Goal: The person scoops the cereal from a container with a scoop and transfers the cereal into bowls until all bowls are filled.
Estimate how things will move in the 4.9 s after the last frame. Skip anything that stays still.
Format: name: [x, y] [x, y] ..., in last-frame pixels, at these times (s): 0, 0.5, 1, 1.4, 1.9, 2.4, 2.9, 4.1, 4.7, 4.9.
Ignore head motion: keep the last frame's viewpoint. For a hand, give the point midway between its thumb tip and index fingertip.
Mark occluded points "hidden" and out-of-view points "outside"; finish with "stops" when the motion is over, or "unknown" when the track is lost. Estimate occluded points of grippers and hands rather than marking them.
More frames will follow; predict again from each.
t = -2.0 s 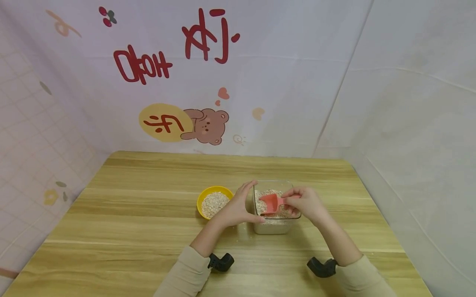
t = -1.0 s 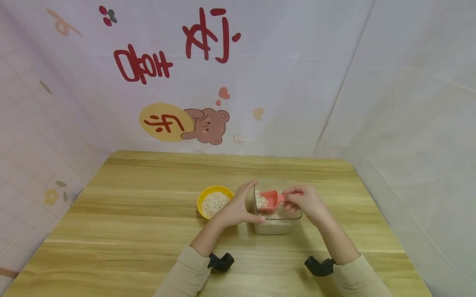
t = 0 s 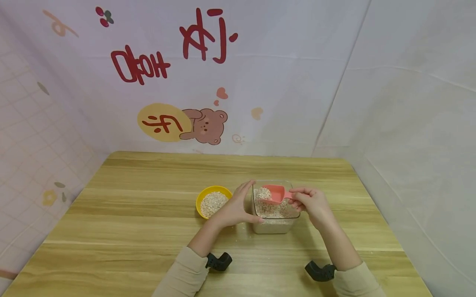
pink plastic scoop: [277, 195] [277, 193] [275, 190] [267, 188] [255, 189] [244, 190] [238, 190] [228, 187] stops
left hand: [260, 199] [256, 199] [246, 198] [234, 199] [219, 201] [209, 203] stops
right hand: [291, 194] [292, 193] [291, 191] [283, 189] [270, 189] [259, 187] [253, 187] [236, 182] stops

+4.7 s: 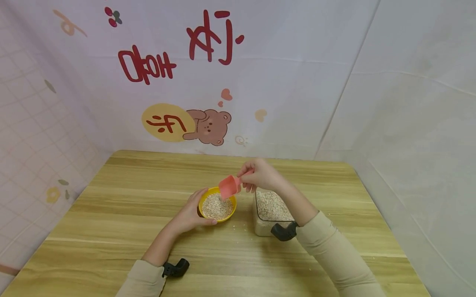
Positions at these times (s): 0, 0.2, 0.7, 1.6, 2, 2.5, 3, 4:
pink plastic scoop: [232, 186] [232, 187] [233, 189] [241, 187] [249, 187] [262, 186] [277, 188] [286, 196]
right hand: [240, 181] [241, 183] [244, 184] [256, 184] [265, 185] [279, 186] [294, 187] [301, 196]

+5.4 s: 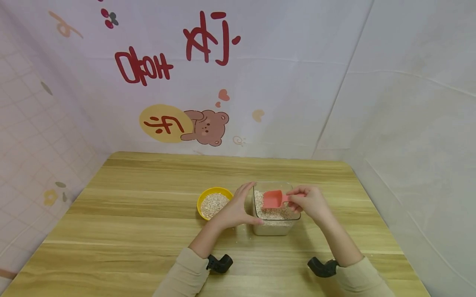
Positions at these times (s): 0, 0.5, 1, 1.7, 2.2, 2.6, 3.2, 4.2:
pink plastic scoop: [276, 199] [271, 198] [269, 197] [272, 195] [276, 195] [279, 195] [280, 192] [259, 191]
right hand: [289, 197] [280, 196] [278, 195] [286, 191] [290, 193] [294, 194] [296, 192] [274, 191]

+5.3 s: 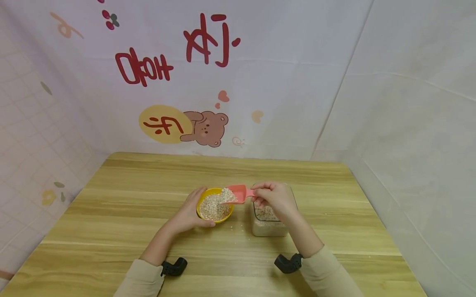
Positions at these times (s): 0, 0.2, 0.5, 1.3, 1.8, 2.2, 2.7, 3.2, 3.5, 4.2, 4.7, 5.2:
pink plastic scoop: [239, 194] [237, 194] [234, 193] [232, 189] [232, 187] [233, 190] [234, 190] [239, 190] [246, 189] [265, 190] [278, 193] [286, 199]
left hand: [211, 205] [210, 206] [211, 206] [211, 207] [211, 207] [211, 207] [211, 207] [212, 205] [212, 205] [223, 205] [239, 205] [253, 207]
right hand: [253, 191] [251, 191] [248, 189] [241, 185] [240, 182] [242, 185] [247, 186] [255, 187] [261, 187] [281, 188] [295, 192] [301, 196]

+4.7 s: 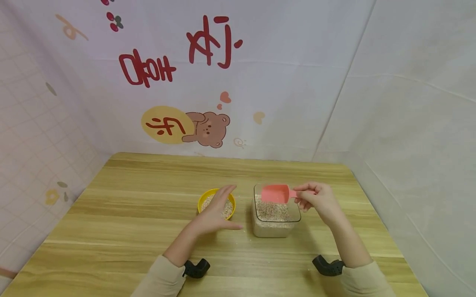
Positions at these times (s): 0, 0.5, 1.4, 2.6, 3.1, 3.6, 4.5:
pink plastic scoop: [280, 194] [287, 200] [287, 206] [274, 212] [274, 209] [277, 207] [282, 203]
left hand: [240, 206] [255, 207] [263, 203] [264, 203] unknown
right hand: [297, 193] [302, 197] [300, 203] [283, 210] [285, 206] [290, 203] [297, 202]

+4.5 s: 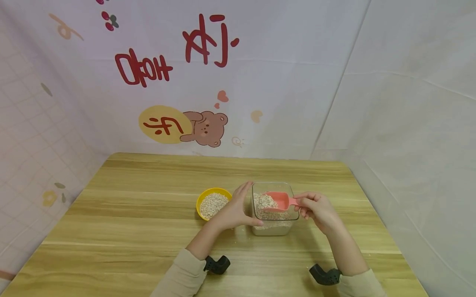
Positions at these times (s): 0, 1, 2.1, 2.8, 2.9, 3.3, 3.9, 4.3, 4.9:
pink plastic scoop: [280, 201] [268, 193] [244, 193] [234, 191] [234, 191] [231, 188] [233, 187] [233, 190] [241, 189]
right hand: [295, 200] [283, 192] [257, 190] [247, 187] [245, 186] [240, 183] [242, 183] [245, 185] [256, 186]

